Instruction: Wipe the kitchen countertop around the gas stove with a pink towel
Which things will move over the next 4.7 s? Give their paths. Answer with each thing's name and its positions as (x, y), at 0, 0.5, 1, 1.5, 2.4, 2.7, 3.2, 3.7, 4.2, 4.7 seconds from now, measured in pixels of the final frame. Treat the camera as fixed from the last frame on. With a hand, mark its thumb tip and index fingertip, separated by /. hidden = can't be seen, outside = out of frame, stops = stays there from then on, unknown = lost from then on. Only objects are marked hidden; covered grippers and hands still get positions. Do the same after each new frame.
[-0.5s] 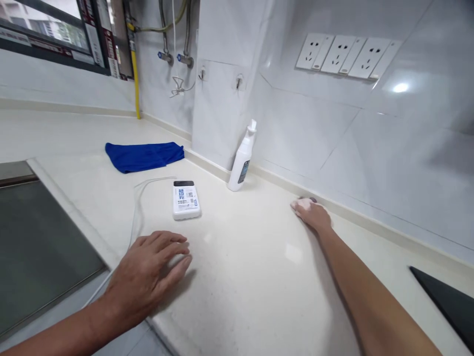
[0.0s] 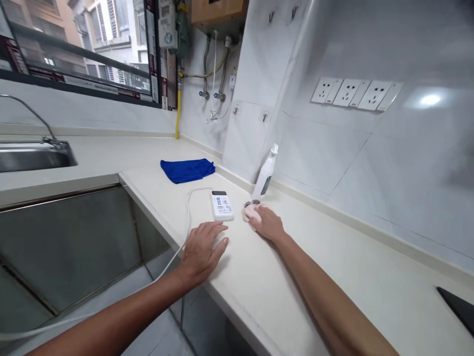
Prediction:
pink towel: (252, 212) (230, 236) (207, 262) outside outside outside outside (236, 284) outside hidden
left hand: (225, 238)/(228, 230) (214, 226)/(220, 217) (223, 220)/(231, 229) (232, 237)/(228, 233) (232, 237)/(227, 230) (231, 239)/(228, 230) (232, 239)/(230, 230) (232, 234)/(227, 230) (229, 232)/(223, 226) unknown
right hand: (252, 217)/(254, 210) (223, 255)/(225, 240) (199, 289)/(205, 266) outside unknown

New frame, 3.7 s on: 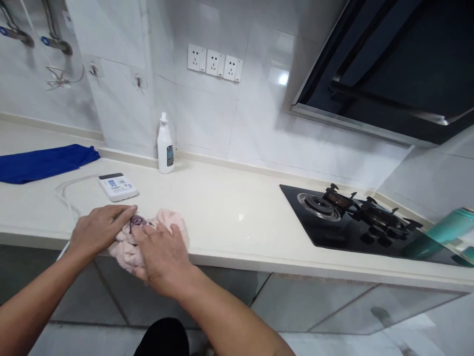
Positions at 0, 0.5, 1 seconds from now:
pink towel: (145, 240) (228, 253) (341, 263)
right hand: (132, 268)/(136, 232) (236, 275)/(234, 264) (346, 278)/(348, 263)

